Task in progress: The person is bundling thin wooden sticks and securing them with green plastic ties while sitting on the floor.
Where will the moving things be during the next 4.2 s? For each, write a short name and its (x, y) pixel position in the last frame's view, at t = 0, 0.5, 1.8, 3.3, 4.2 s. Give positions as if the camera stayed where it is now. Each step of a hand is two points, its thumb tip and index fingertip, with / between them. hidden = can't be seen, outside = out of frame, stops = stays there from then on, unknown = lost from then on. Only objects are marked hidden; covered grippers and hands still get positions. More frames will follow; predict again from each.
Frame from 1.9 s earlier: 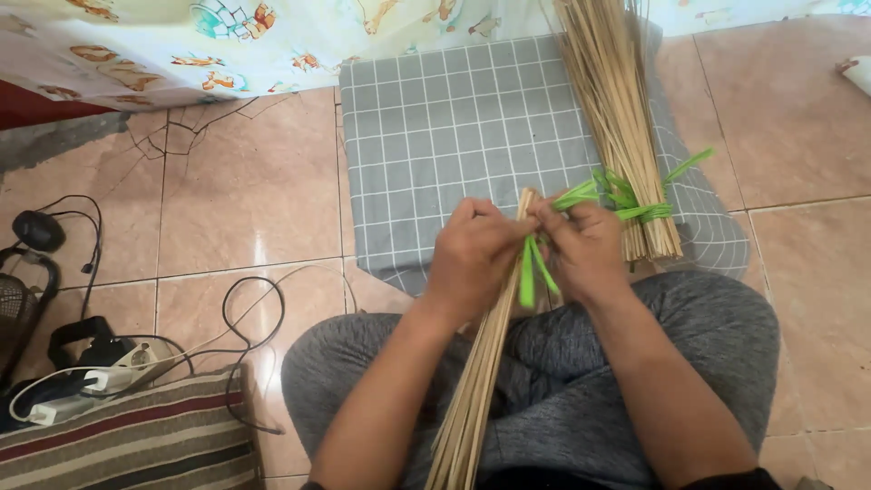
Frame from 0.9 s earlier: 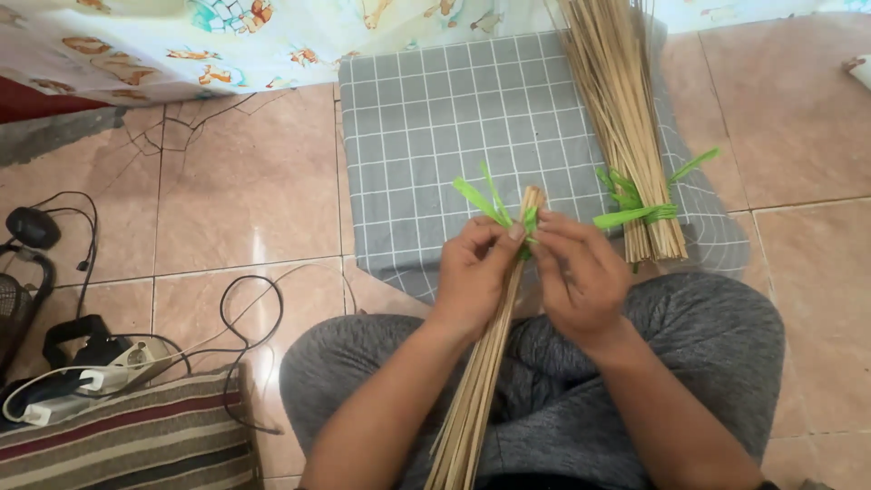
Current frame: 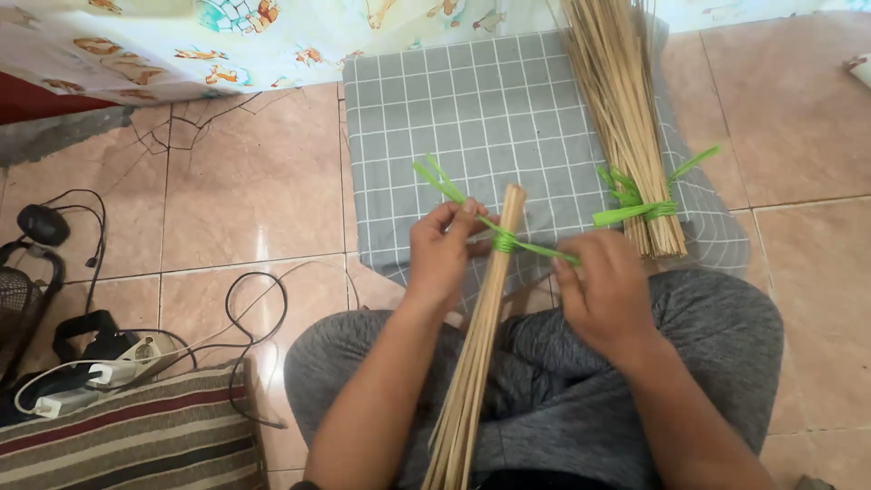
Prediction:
thin bundle of wooden sticks: (474, 365) (542, 363) (566, 123) stops
green plastic tie: (504, 241) (692, 179) (626, 178) (595, 205) (595, 205)
left hand: (473, 204)/(483, 218) (462, 214)/(473, 183) (478, 209)/(451, 185) (463, 217)/(544, 198) (482, 199)/(475, 185)
right hand: (554, 258)/(564, 265) (645, 232)/(638, 230) (583, 221)/(588, 181) (499, 274)/(495, 188) (649, 191)/(677, 153)

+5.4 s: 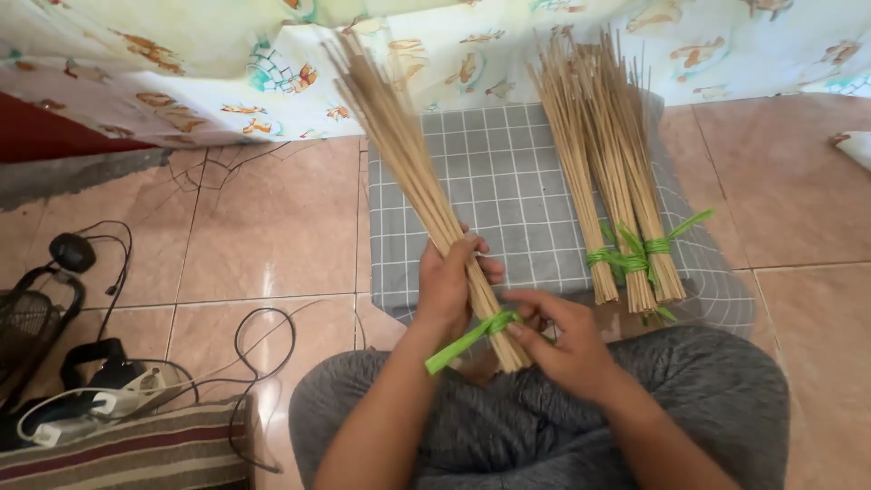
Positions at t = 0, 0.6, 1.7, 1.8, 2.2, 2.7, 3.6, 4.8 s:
bundle of wooden sticks: (430, 204) (431, 206) (432, 210) (392, 213) (405, 212) (360, 212) (369, 204) (436, 202)
green plastic tie: (497, 323) (484, 334) (480, 345) (458, 334) (485, 346) (492, 299) (524, 333) (534, 154)
left hand: (471, 238)/(464, 230) (472, 245)/(467, 226) (463, 255)/(465, 226) (430, 241)/(431, 216) (445, 241)/(445, 244) (426, 229)/(430, 232) (431, 227)/(441, 239) (471, 243)/(469, 255)
right hand: (507, 330)/(505, 296) (506, 328)/(501, 325) (516, 357)/(554, 359) (540, 339)/(571, 346) (524, 296)/(492, 291) (585, 344)/(587, 357) (504, 346)/(497, 322) (502, 293)/(501, 261)

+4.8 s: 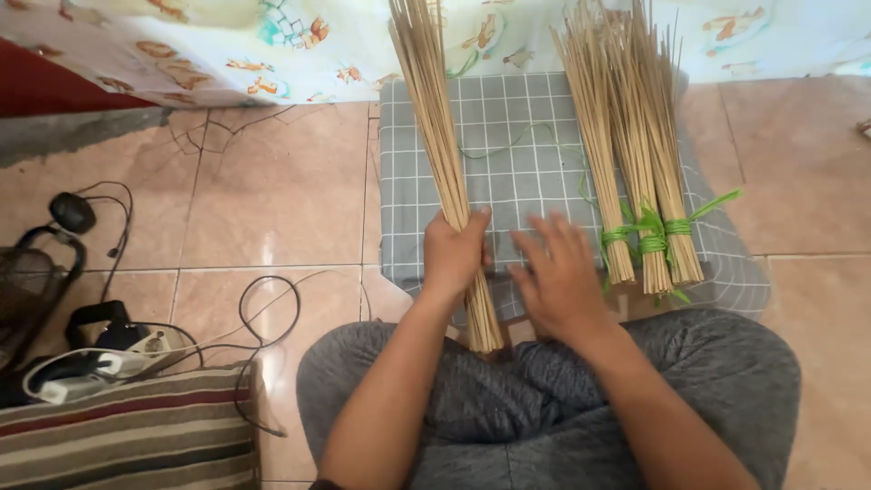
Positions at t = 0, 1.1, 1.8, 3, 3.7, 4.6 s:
bundle of wooden sticks: (446, 170) (421, 179) (429, 169) (434, 164) (437, 162) (436, 192)
bundle of wooden sticks: (663, 155) (663, 155) (663, 155) (663, 155) (663, 155) (706, 160)
green plastic tie: (678, 226) (678, 226) (678, 226) (678, 226) (678, 226) (739, 257)
left hand: (482, 213)/(480, 226) (429, 229)/(402, 199) (446, 210)/(399, 190) (456, 215)/(416, 186) (464, 213)/(425, 175) (503, 210)/(489, 177)
right hand: (511, 265)/(512, 232) (507, 286)/(542, 220) (498, 295)/(513, 232) (481, 311)/(469, 283) (680, 247)/(716, 208) (736, 279)/(762, 212)

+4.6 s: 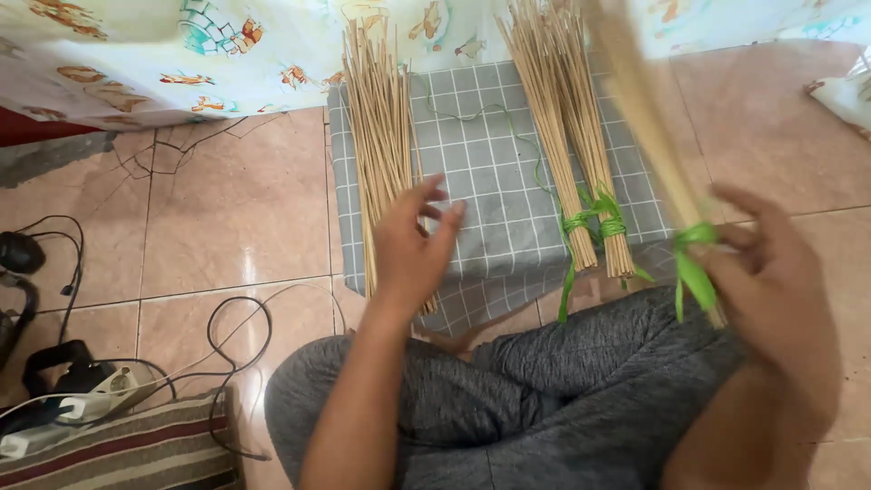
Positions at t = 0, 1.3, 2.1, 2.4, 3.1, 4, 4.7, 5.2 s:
bundle of wooden sticks: (653, 143) (383, 170) (396, 168) (417, 175) (354, 184) (312, 190) (314, 184) (367, 170)
green plastic tie: (695, 238) (493, 282) (480, 287) (481, 297) (477, 286) (498, 294) (515, 147) (461, 101)
left hand: (460, 210)/(443, 177) (469, 208)/(463, 227) (463, 211)/(464, 228) (468, 212)/(471, 231) (427, 206)/(423, 241) (397, 194)/(412, 237) (391, 204)/(395, 235) (453, 215)/(461, 259)
right hand: (696, 259)/(717, 188) (511, 281)/(505, 268) (501, 281)/(493, 281) (511, 309)/(512, 317) (583, 220)/(547, 241) (475, 310)/(478, 287) (569, 176)/(586, 147) (457, 321)/(459, 283)

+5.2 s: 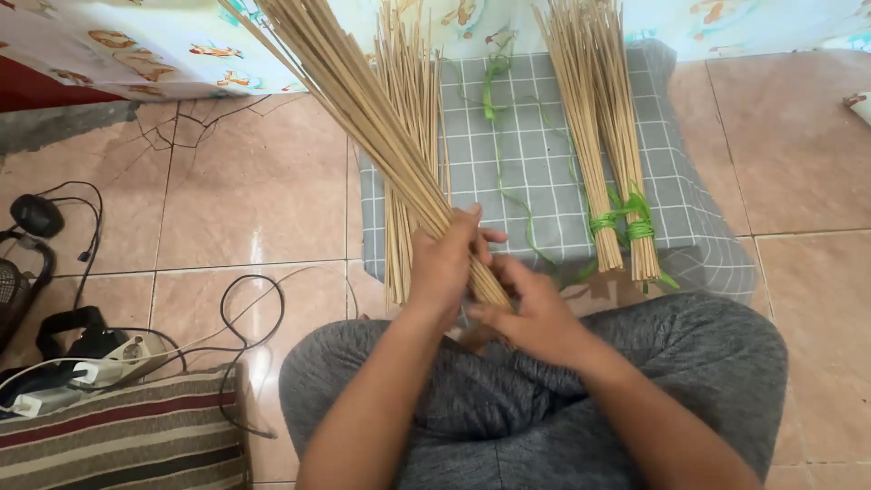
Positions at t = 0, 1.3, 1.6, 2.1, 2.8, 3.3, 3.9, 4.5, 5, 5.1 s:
bundle of wooden sticks: (418, 136) (418, 136) (408, 164) (423, 163) (435, 150) (440, 143) stops
bundle of wooden sticks: (392, 152) (415, 143) (426, 154) (449, 160) (454, 151) stops
bundle of wooden sticks: (623, 146) (623, 146) (623, 146) (623, 146) (623, 146) (623, 146) (663, 140) (618, 153) (408, 155) (407, 159)
green plastic tie: (641, 229) (641, 229) (641, 229) (641, 229) (641, 229) (641, 229) (690, 219) (675, 248) (509, 278) (493, 285)
left hand: (476, 204)/(482, 249) (422, 204)/(400, 157) (450, 199)/(405, 160) (452, 200)/(407, 164) (485, 227)/(429, 164) (484, 211)/(422, 161) (480, 208)/(429, 163) (501, 203)/(482, 176) (484, 204)/(483, 196) (480, 200)/(474, 198)
right hand: (472, 312)/(475, 273) (509, 273)/(508, 238) (506, 277)/(501, 246) (533, 248)/(525, 224) (512, 259)/(522, 230) (692, 209)/(697, 188) (688, 223)/(699, 179) (653, 266)/(671, 204) (498, 301)/(511, 245) (508, 305)/(511, 266)

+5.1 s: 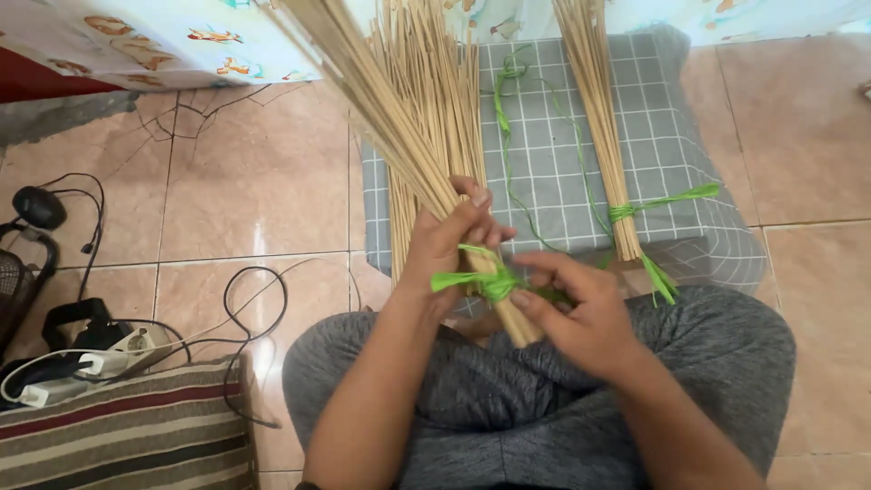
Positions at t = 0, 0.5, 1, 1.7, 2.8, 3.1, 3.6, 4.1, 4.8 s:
bundle of wooden sticks: (408, 157) (408, 158) (410, 162) (406, 162) (377, 159) (406, 165) (393, 166) (402, 168) (377, 162)
green plastic tie: (497, 284) (489, 286) (491, 282) (487, 280) (493, 259) (490, 282) (494, 276) (488, 281) (468, 281)
left hand: (483, 197)/(477, 194) (470, 189)/(467, 195) (470, 188)/(469, 190) (462, 186)/(464, 187) (452, 178)/(460, 173) (442, 174)/(469, 191) (435, 172)/(465, 205) (441, 175)/(468, 232) (400, 170)/(417, 221)
right hand: (512, 303)/(516, 264) (518, 288)/(515, 281) (517, 291)/(519, 302) (518, 295)/(525, 225) (477, 408)/(467, 402) (529, 275)/(524, 247) (516, 275)/(517, 272) (504, 282)/(505, 275) (627, 202)/(582, 203)

